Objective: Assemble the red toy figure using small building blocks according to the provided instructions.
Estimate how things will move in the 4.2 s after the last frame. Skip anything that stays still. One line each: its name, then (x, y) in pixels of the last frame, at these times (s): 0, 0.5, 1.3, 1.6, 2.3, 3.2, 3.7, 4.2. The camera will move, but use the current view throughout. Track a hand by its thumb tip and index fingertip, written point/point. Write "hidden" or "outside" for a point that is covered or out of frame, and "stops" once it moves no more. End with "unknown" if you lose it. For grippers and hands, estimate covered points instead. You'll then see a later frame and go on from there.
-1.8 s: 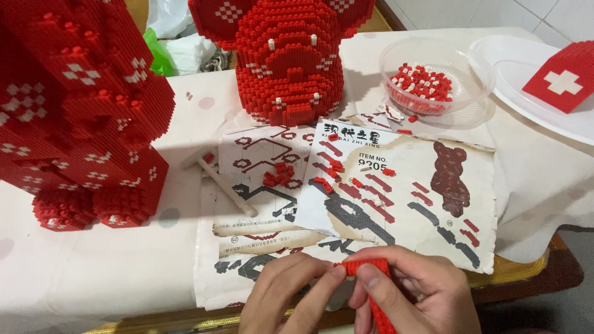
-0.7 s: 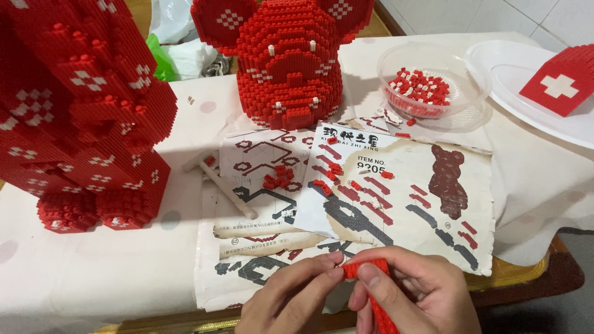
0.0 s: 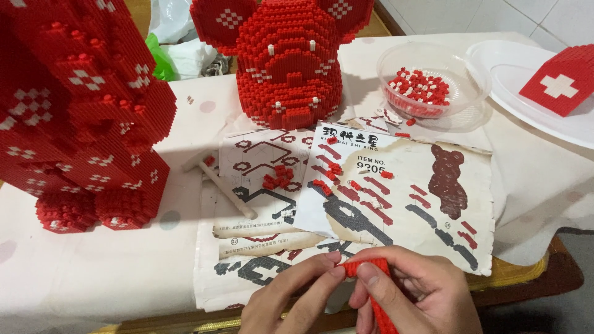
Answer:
red L-shaped block assembly: (376, 279) (378, 279) (381, 282) (381, 281) (381, 281) (375, 322) outside (380, 332)
left hand: (346, 297)/(346, 266) (352, 301)/(348, 267) (351, 301)/(351, 270) (356, 296)/(353, 268) (350, 290)/(352, 268) (349, 323)/(355, 309) outside/(360, 317) (358, 323)/(357, 308)
right hand: (360, 267)/(344, 270) (363, 267)/(346, 270) (366, 271)/(347, 272) (366, 272)/(348, 270) (366, 274)/(349, 272) outside/(376, 304) outside/(375, 323) outside/(374, 313)

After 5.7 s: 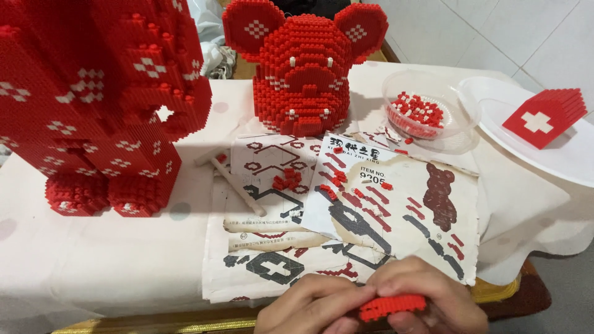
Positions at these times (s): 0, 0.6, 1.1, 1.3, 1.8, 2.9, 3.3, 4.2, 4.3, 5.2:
red L-shaped block assembly: (394, 306) (395, 315) (397, 311) (390, 304) outside outside outside outside outside outside
left hand: (358, 309)/(373, 289) (345, 317)/(373, 311) (354, 325)/(374, 305) (350, 314)/(364, 283) outside unknown
right hand: (397, 317)/(382, 287) (388, 323)/(379, 299) (388, 328)/(385, 295) (381, 316)/(383, 286) outside outside outside outside outside outside

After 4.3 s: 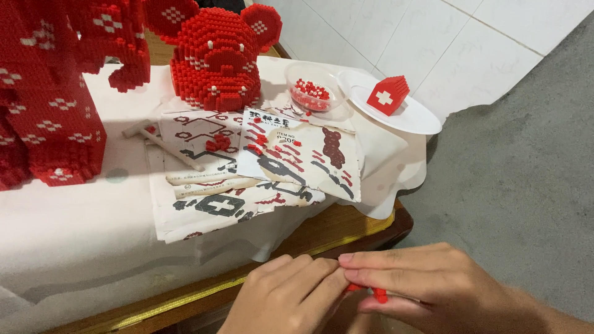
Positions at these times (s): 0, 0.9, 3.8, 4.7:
red L-shaped block assembly: (366, 289) (329, 243) (112, 198) (176, 188)
small white mallet: (163, 146) (163, 146) (163, 146) (255, 143)
left hand: (339, 279)/(340, 276) (336, 258)/(341, 239) (135, 209)/(52, 150) (175, 209)/(191, 179)
right hand: (362, 310)/(348, 275) (360, 258)/(346, 226) (283, 164)/(274, 158) (276, 161)/(266, 168)

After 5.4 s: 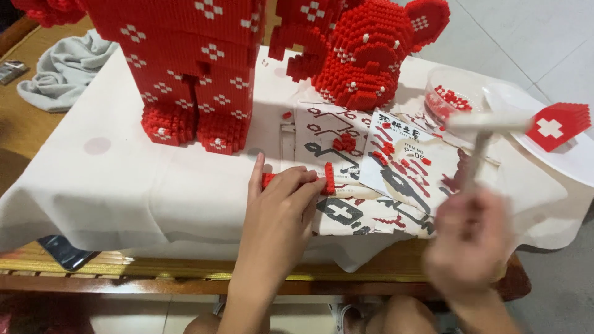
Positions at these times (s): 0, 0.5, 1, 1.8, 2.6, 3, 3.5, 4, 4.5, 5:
red L-shaped block assembly: (306, 183) (306, 184) (306, 186) (307, 184) (309, 185) (306, 185) (314, 185) (273, 179) (449, 229) (525, 223)
small white mallet: (479, 150) (493, 130) (435, 139) hidden (355, 178) (503, 149) (376, 131) (306, 152) stops
left hand: (308, 203)/(323, 187) (315, 198)/(321, 188) (318, 198)/(322, 189) (315, 199)/(320, 189) (315, 201)/(321, 189) (316, 201)/(321, 190) (315, 195)/(307, 172) (288, 196)/(271, 173) (339, 159)/(340, 145) (296, 106)/(286, 113)
right hand: (428, 207)/(421, 195) (449, 208)/(441, 204) (439, 204)/(427, 208) (401, 212)/(395, 224) (390, 220)/(387, 221) (425, 203)/(419, 224) (382, 162)/(371, 173) (325, 169)/(326, 145) (479, 204)/(461, 193) (530, 187)/(523, 183)

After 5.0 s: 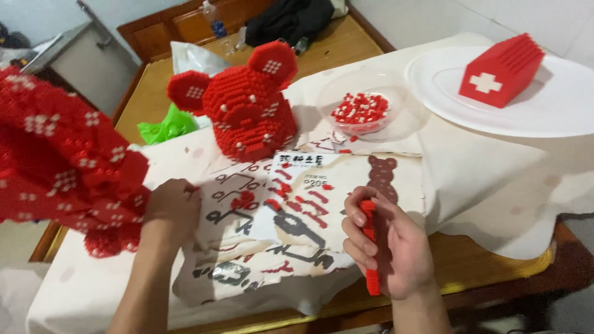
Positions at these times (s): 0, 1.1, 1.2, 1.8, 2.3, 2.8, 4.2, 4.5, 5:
red L-shaped block assembly: (370, 243) (273, 270) (278, 267) (272, 278) (268, 280) (274, 282) (260, 283) stops
small red brick: hidden (249, 269) (247, 267) (253, 273) stops
left hand: (193, 191)/(194, 197) (236, 275)/(242, 254) (228, 273)/(240, 253) (241, 278)/(242, 265) (243, 285)/(245, 270) (241, 283)/(243, 267) stops
right hand: (372, 200)/(353, 203) (270, 264)/(268, 258) (273, 262)/(270, 252) (261, 287)/(262, 274) (259, 287)/(260, 273) (266, 284)/(267, 272) (264, 285)/(265, 273) (262, 284)/(262, 273) (263, 280)/(266, 270)

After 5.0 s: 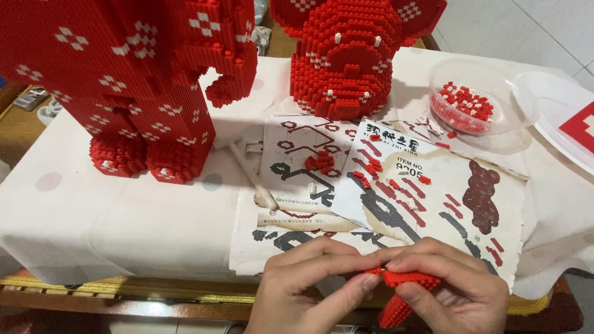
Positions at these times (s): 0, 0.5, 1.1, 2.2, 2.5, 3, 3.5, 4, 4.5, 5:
red L-shaped block assembly: (406, 285) (406, 287) (405, 285) (409, 293) (407, 291) (458, 282) (456, 273) (429, 259) (396, 277) (421, 285)
left hand: (375, 279)/(379, 258) (375, 279)/(379, 259) (374, 279)/(382, 260) (392, 288)/(393, 283) (390, 290)/(389, 283) (312, 196)/(318, 177) (303, 167)/(300, 158) (354, 248)/(368, 245) (366, 269)/(362, 257) (386, 276)/(388, 264)
right hand: (397, 282)/(388, 266) (396, 284)/(387, 267) (391, 281)/(389, 265) (400, 300)/(400, 277) (401, 298)/(395, 275) (443, 260)/(431, 248) (462, 234)/(423, 218) (417, 249)/(396, 232) (379, 266)/(367, 254) (388, 286)/(381, 268)

